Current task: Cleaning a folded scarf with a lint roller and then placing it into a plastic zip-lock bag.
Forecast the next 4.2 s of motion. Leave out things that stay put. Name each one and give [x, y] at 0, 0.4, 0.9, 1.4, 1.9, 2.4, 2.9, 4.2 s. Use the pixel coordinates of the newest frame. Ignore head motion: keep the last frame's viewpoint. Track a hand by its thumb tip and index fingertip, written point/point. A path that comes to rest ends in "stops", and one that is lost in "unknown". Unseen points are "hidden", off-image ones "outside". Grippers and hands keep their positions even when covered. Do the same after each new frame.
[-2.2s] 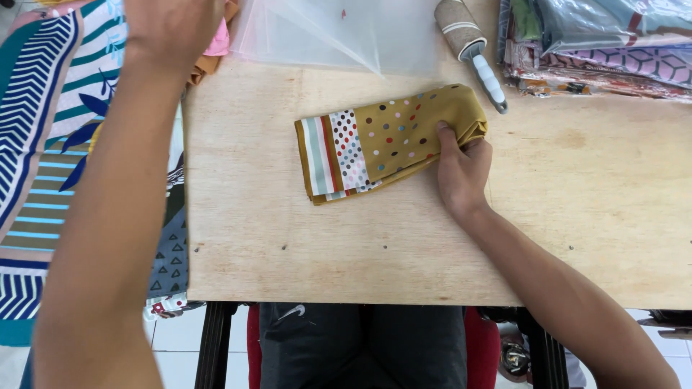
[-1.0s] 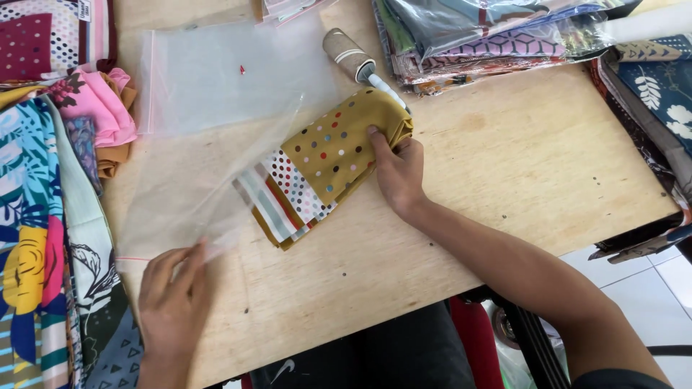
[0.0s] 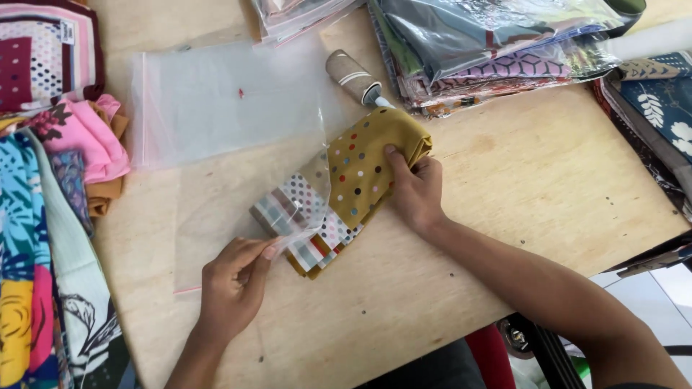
clear zip-lock bag: [249, 200] [251, 198] [253, 188] [254, 182] [257, 183] [253, 192] [264, 185] [268, 183]
left hand: [271, 252]/[282, 240] [259, 271]/[282, 239] [269, 257]/[275, 239] [263, 256]/[266, 236] [251, 265]/[279, 238] [256, 277]/[274, 227] [245, 256]/[248, 255] [245, 242]/[243, 231]

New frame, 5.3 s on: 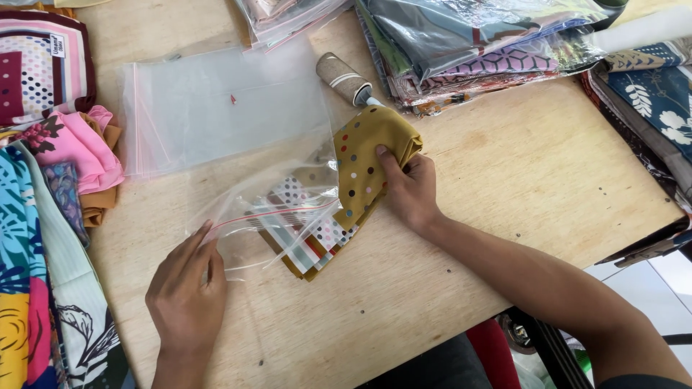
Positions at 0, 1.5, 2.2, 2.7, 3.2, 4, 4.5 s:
mustard polka-dot scarf: [336, 188] [336, 189] [345, 190] [448, 174] [314, 344] [332, 312] [321, 314]
left hand: [205, 242]/[216, 237] [193, 250]/[213, 223] [201, 262]/[217, 241] [227, 264]/[226, 222] [263, 274]/[248, 227] [254, 265]/[260, 225] [262, 270]/[275, 234]
right hand: [381, 149]/[374, 166] [379, 150]/[377, 170] [392, 154]/[386, 177] [482, 193]/[492, 172] [308, 280]/[313, 291] [333, 234]/[339, 257] [300, 226]/[304, 243]

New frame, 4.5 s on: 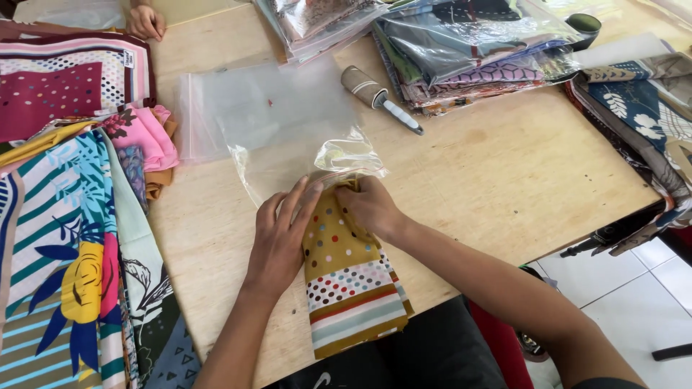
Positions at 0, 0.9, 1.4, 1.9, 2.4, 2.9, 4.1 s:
mustard polka-dot scarf: [350, 265] [337, 228] [339, 222] [336, 225] [371, 239] [368, 228] [369, 233]
clear zip-lock bag: [303, 146] [302, 143] [303, 150] [302, 159] [337, 191] [344, 214] [384, 251]
left hand: [300, 227]/[318, 188] [315, 218]/[306, 181] [293, 221]/[252, 185] [308, 207]/[294, 189] [363, 246]/[357, 243] [411, 276]/[397, 254] [467, 330]/[430, 293]
right hand: [335, 189]/[336, 205] [323, 182]/[318, 175] [329, 163]/[324, 156] [307, 160]/[312, 165] [350, 186]/[356, 183] [338, 178]/[343, 181] [309, 221]/[317, 207]

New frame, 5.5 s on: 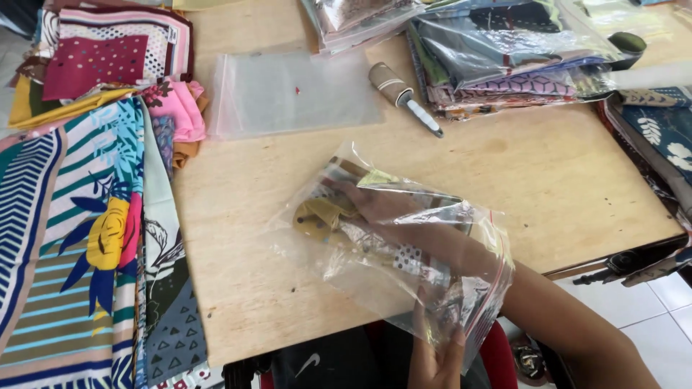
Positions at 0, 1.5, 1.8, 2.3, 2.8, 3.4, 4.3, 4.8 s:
mustard polka-dot scarf: [378, 227] [378, 227] [382, 231] [365, 234] [350, 230] [338, 234] [351, 246] [345, 247]
clear zip-lock bag: [395, 246] [388, 244] [396, 245] [386, 246] [387, 246] [375, 244] [376, 258] [369, 255]
left hand: [460, 335]/[419, 296] [467, 328]/[418, 268] [470, 326]/[416, 274] [470, 338]/[400, 284] [454, 324]/[397, 275] [422, 306]/[390, 273] [418, 322]/[421, 296] [422, 320]/[423, 305]
right hand: [350, 215]/[339, 173] [369, 207]/[339, 199] [333, 210]/[328, 222] [314, 242]/[306, 243] [355, 236]/[321, 240] [371, 270]/[333, 248] [320, 268]/[292, 257] [306, 265]/[289, 267]

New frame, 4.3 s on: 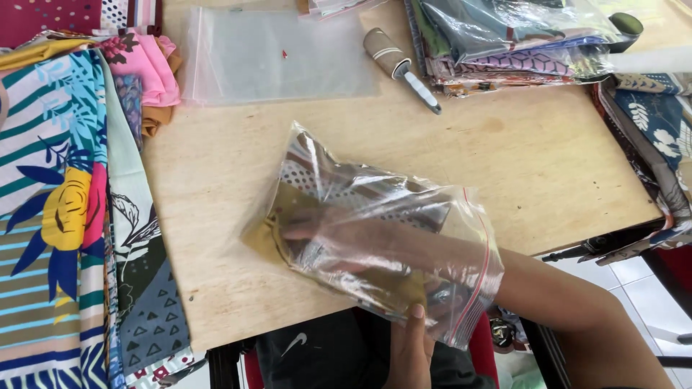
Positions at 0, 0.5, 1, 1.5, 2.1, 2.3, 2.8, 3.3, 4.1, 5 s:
mustard polka-dot scarf: [346, 227] [339, 227] [342, 226] [342, 224] [359, 187] [351, 186] [350, 184] [345, 186] [339, 187] [362, 187]
clear zip-lock bag: [373, 240] [364, 236] [365, 235] [372, 236] [375, 203] [370, 203] [371, 199] [363, 202] [364, 204] [384, 208]
left hand: [418, 306]/[419, 278] [419, 303]/[418, 286] [419, 301]/[420, 291] [417, 305]/[408, 276] [405, 277]/[408, 256] [402, 280]/[404, 264] [398, 281]/[399, 263] [399, 285]/[414, 266] [410, 292]/[419, 274] [419, 300]/[421, 271]
right hand: [313, 250]/[283, 238] [297, 245]/[279, 248] [312, 264]/[259, 230] [297, 242]/[273, 201] [298, 182]/[298, 128] [289, 183]/[283, 127] [312, 221]/[290, 154] [292, 226]/[261, 206] [278, 228]/[248, 196] [317, 168]/[325, 125]

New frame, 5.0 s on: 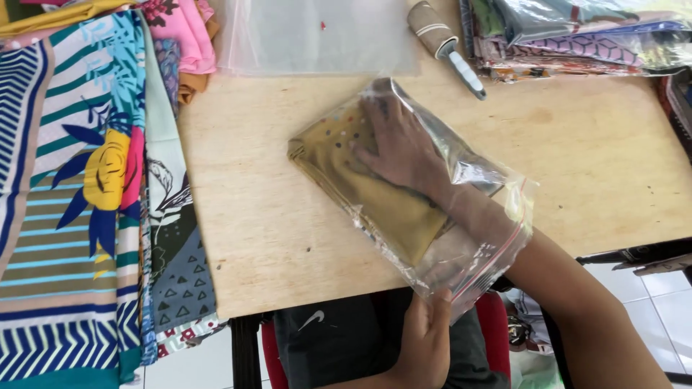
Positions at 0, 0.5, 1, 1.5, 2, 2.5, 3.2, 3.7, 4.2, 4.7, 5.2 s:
mustard polka-dot scarf: [395, 171] [393, 166] [390, 173] [387, 173] [381, 168] [381, 171] stops
clear zip-lock bag: [416, 194] [414, 192] [411, 197] [413, 196] [408, 190] [407, 195] [402, 200] [397, 200] [405, 207] [405, 203] [404, 201]
left hand: [445, 291]/[449, 262] [448, 289]/[445, 260] [434, 287]/[438, 259] [431, 272]/[389, 307] [403, 258]/[400, 264] [412, 267]/[403, 255] [434, 304]/[446, 258] [444, 312]/[463, 271] [458, 315]/[464, 260] [435, 286]/[434, 232] [441, 290]/[441, 232]
right hand: [350, 147]/[362, 102] [353, 169]/[354, 118] [383, 179]/[365, 164] [416, 171]/[418, 172] [412, 166]/[404, 145] [406, 193]/[395, 150] [391, 244]/[360, 211] [401, 234]/[377, 196] [425, 257]/[402, 203] [428, 201]/[417, 165] [413, 231]/[406, 170]

